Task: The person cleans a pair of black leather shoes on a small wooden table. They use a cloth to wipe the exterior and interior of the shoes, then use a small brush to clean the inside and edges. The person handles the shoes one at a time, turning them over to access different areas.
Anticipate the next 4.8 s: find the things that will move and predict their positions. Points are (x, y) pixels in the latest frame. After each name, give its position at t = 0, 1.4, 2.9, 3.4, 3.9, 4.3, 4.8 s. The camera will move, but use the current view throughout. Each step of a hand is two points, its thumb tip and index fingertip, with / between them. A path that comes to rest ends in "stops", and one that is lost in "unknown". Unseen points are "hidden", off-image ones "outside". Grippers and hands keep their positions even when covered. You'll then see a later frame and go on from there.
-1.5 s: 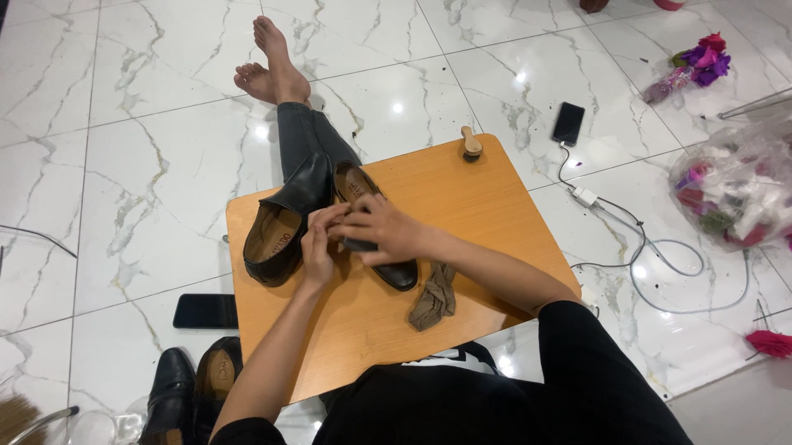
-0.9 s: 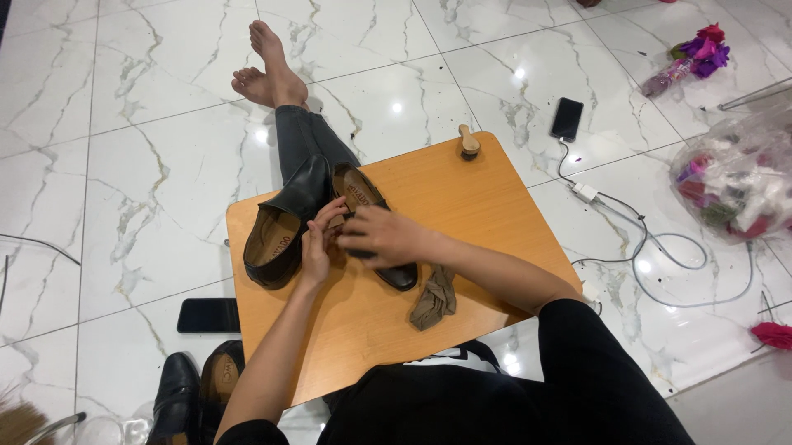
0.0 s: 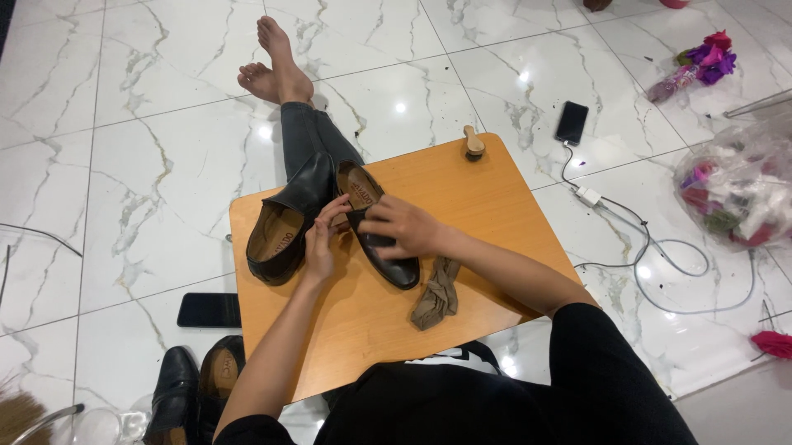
black leather loafer: (375, 226) (373, 223) (380, 205) (392, 210) (388, 218) (372, 216) (367, 211)
small black shoe polishing sponge: (379, 240) (389, 277) (422, 239) (444, 193) (429, 197) (403, 218) (349, 270)
left hand: (315, 216)/(352, 206) (319, 217)/(353, 203) (354, 228)/(368, 200) (385, 255)/(382, 245) (362, 231)/(364, 235) (366, 241)/(348, 200) (331, 246)/(338, 201)
right hand: (371, 247)/(357, 227) (394, 286)/(370, 275) (431, 255)/(409, 232) (442, 205)/(437, 182) (423, 181)/(431, 158) (391, 227)/(411, 182) (372, 267)/(336, 272)

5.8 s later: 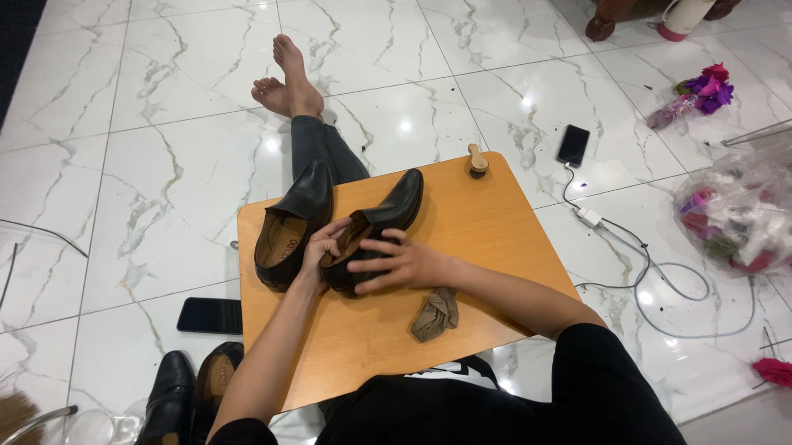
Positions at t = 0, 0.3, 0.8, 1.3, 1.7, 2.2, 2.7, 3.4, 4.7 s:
black leather loafer: (376, 229) (374, 227) (374, 226) (376, 226) (391, 233) (386, 257) (391, 251) (385, 242) (405, 250)
small black shoe polishing sponge: hidden hidden hidden hidden (424, 181) (400, 221) (423, 201) (416, 209) (388, 197)
left hand: (337, 257)/(352, 219) (339, 260)/(351, 218) (342, 261)/(351, 218) (343, 263)/(353, 220) (364, 266)/(375, 226) (356, 274)/(379, 238) (368, 275)/(363, 241) (353, 270)/(348, 219) (358, 198)/(363, 192)
right hand: (376, 286)/(353, 292) (389, 245)/(370, 241) (399, 215)/(399, 182) (398, 224)/(389, 196) (412, 194)/(411, 169) (394, 225)/(389, 213) (418, 204)/(413, 195) (412, 213)/(405, 204) (394, 198)/(381, 184)

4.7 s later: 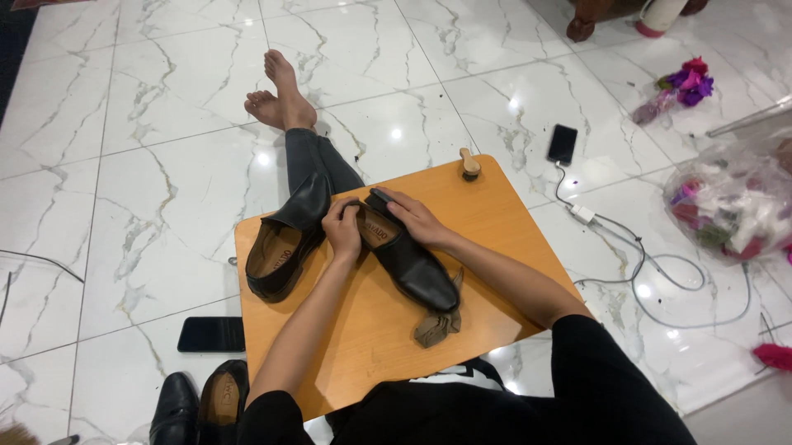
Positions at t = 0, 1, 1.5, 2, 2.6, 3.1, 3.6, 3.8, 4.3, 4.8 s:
black leather loafer: (401, 255) (345, 284) (345, 285) (349, 286) (363, 285) (363, 285) (361, 286) (360, 287) (351, 288) (351, 288)
small black shoe polishing sponge: (382, 203) (374, 279) (384, 249) (388, 250) (389, 226) (388, 224) (384, 250) (384, 265) (372, 294) (368, 283)
left hand: (353, 206)/(358, 199) (361, 215)/(368, 204) (363, 216)/(371, 204) (366, 217)/(372, 206) stops
right hand: (389, 204)/(375, 190) (362, 296)/(364, 271) (370, 260)/(380, 245) (376, 260)/(386, 247) (374, 229)/(380, 207) (375, 228)/(380, 204) (370, 260)/(375, 243) (370, 278)/(374, 260) (354, 308)/(360, 286) (352, 297)/(360, 268)

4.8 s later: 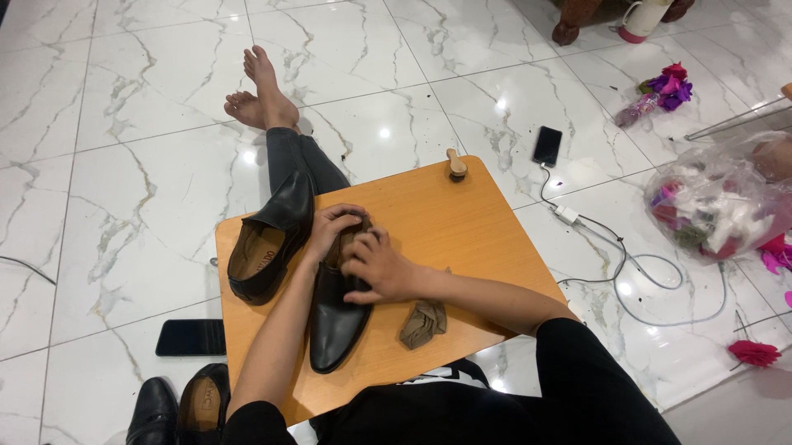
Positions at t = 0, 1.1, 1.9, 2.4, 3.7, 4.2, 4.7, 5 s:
black leather loafer: (340, 289) (343, 286) (361, 277) (369, 272) (373, 267) stops
small black shoe polishing sponge: (358, 284) hidden (355, 351) (355, 294) (352, 267) (354, 295) (376, 332) (350, 265)
left hand: (360, 218)/(364, 210) (357, 217)/(362, 209) (349, 209)/(348, 200) (344, 204)/(339, 197) (340, 203)/(337, 198) (341, 204)/(337, 199) (342, 202)/(338, 196) (338, 198)/(340, 196)
right hand: (342, 300)/(349, 270) (337, 346)/(325, 299) (351, 369)/(323, 349) (342, 313)/(321, 291) (335, 277)/(330, 252) (343, 303)/(334, 275) (382, 342)/(366, 317) (337, 276)/(337, 252)

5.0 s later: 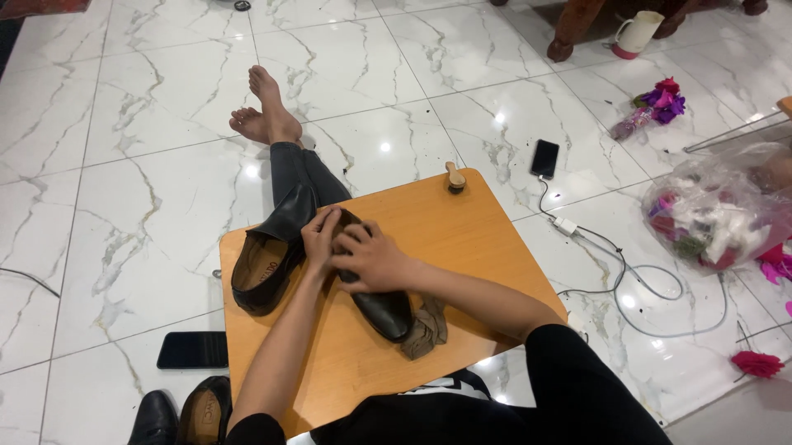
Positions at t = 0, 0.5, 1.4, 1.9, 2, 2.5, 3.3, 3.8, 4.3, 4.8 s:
black leather loafer: (371, 276) (365, 275) (366, 270) (356, 277) stops
small black shoe polishing sponge: (348, 274) (327, 231) (334, 302) (338, 350) (342, 324) (345, 354) (351, 355) (355, 356) (360, 375) (345, 273)
right hand: (336, 285)/(335, 261) (311, 246)/(316, 218) (359, 213)/(363, 235) (324, 355)/(328, 336) (325, 347)/(323, 328) (335, 369)/(338, 352) (326, 311)/(334, 299) (350, 367)/(355, 353) (349, 384)/(357, 370) (334, 303)/(340, 297)

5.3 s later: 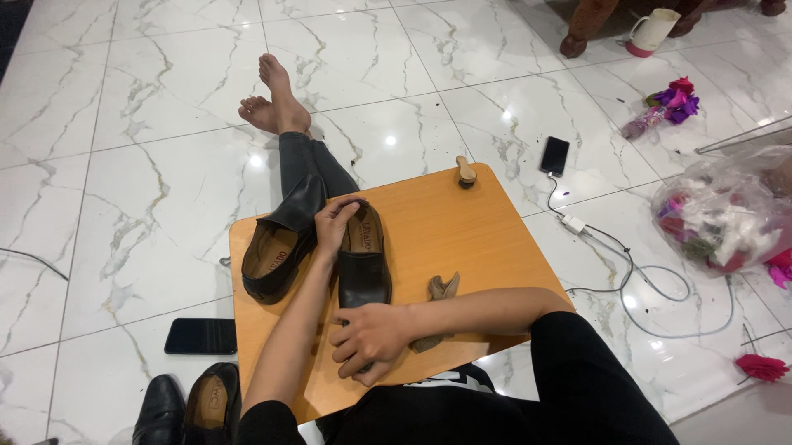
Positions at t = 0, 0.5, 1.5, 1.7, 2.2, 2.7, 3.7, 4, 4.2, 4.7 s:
black leather loafer: (364, 271) (370, 266) (389, 246) (394, 230) (387, 201) (389, 203) (390, 203) (380, 198) (378, 190) (382, 196)
small black shoe polishing sponge: (366, 366) (366, 304) hidden hidden (431, 195) (433, 181) (366, 240) (383, 211) (395, 194) (364, 238)
left hand: (358, 204)/(358, 198) (348, 201)/(350, 196) (337, 201)/(341, 197) (352, 202)/(342, 200) (376, 222)/(360, 199) (371, 220)/(365, 214) (350, 209)/(356, 213) (342, 204)/(352, 212) (346, 203)/(358, 213) (337, 211)/(369, 214)
right hand: (351, 374)/(349, 371) (354, 314)/(345, 306) (365, 308)/(364, 293) (381, 270)/(384, 258) (427, 175)/(425, 179) (420, 177)/(431, 166) (363, 263)/(349, 242) (379, 229)/(369, 201) (393, 199)/(387, 176) (359, 266)/(346, 248)

